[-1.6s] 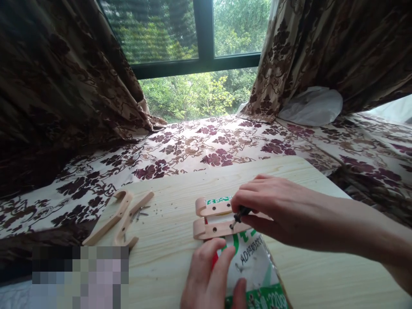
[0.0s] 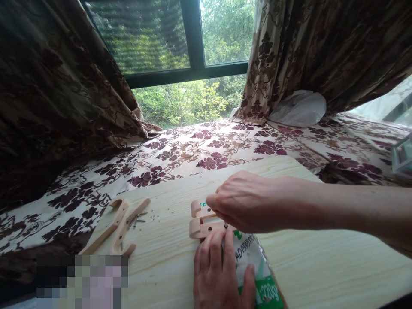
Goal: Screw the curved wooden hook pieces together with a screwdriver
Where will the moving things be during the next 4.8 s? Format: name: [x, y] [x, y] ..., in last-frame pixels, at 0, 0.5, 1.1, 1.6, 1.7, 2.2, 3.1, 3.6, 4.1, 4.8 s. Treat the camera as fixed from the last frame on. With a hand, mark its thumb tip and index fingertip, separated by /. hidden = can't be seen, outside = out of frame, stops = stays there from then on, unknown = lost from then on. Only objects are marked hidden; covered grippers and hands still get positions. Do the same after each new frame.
right hand: [223, 210]/[228, 217] [225, 216]/[230, 225] [228, 213]/[232, 221] [229, 214]/[234, 223] [228, 215]/[232, 223] [232, 212]/[234, 221] [222, 208]/[229, 211] [221, 212]/[226, 211] [224, 213]/[229, 218] [226, 212]/[232, 217]

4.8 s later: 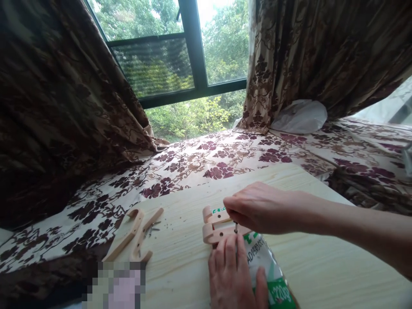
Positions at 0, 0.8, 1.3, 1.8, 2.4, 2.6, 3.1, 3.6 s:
right hand: [235, 213]/[240, 219] [240, 215]/[241, 219] [242, 213]/[239, 217] [244, 219]/[246, 220] [239, 215]/[243, 215] [241, 216]/[241, 222] [242, 214]/[246, 214] [235, 213]/[242, 218]

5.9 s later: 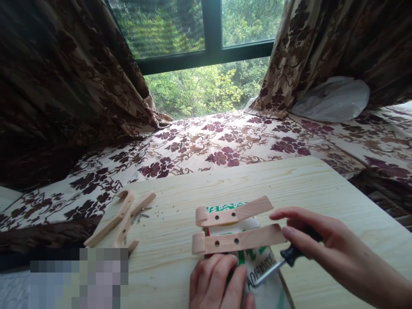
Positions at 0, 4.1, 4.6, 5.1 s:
black-handled screwdriver: [290, 254] [244, 245] [235, 248] [238, 248]
curved wooden hook: [234, 241] [227, 251] stops
green and white printed cardboard: [254, 270] [264, 284] stops
left hand: [240, 287]/[246, 272] [247, 301]/[257, 275] unknown
right hand: [282, 227]/[270, 220] [256, 242]/[269, 259] [236, 239]/[241, 254] [247, 243]/[250, 256]

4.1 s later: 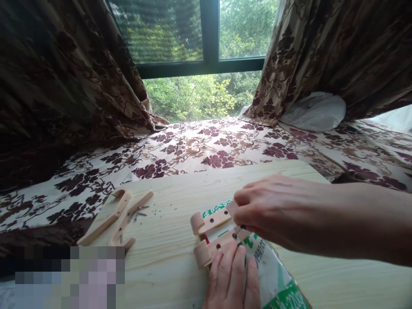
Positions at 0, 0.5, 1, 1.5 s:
right hand: [252, 225]/[263, 239] [234, 224]/[239, 237] [244, 226]/[247, 237] [248, 223]/[251, 236]

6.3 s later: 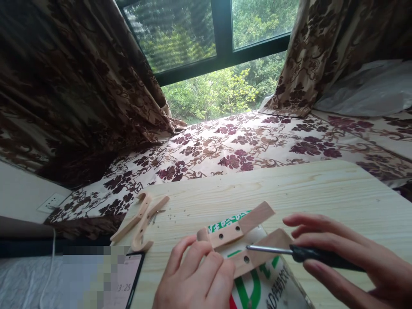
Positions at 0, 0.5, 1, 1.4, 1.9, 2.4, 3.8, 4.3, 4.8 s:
black-handled screwdriver: [303, 255] [298, 267] [293, 280] [288, 292] [278, 294] [263, 303] [241, 260] [230, 287] [220, 292]
curved wooden hook: [247, 259] [247, 259] [248, 259] [249, 260] [247, 276] hidden [236, 262] [233, 263] [231, 264]
curved wooden hook: [236, 229] [239, 230] [241, 231] [241, 232] [241, 247] [201, 261] stops
green and white printed cardboard: [264, 279] [264, 289] [265, 298] [270, 307] outside hidden outside stops

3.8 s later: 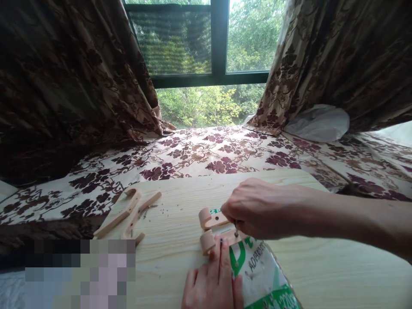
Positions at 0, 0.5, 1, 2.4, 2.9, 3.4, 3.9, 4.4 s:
black-handled screwdriver: [236, 227] [233, 235] [227, 237] [226, 232] [224, 235] [224, 236] [225, 232] [227, 236]
green and white printed cardboard: [254, 268] [253, 268] [252, 267] [252, 269] [253, 268] [253, 268] [256, 273] [256, 276]
right hand: [242, 219]/[245, 228] [245, 228]/[246, 240] [239, 236]/[244, 247] [239, 230]/[243, 242] [236, 232]/[242, 246] [233, 232]/[243, 243] [238, 226]/[235, 234] [236, 227]/[241, 236]

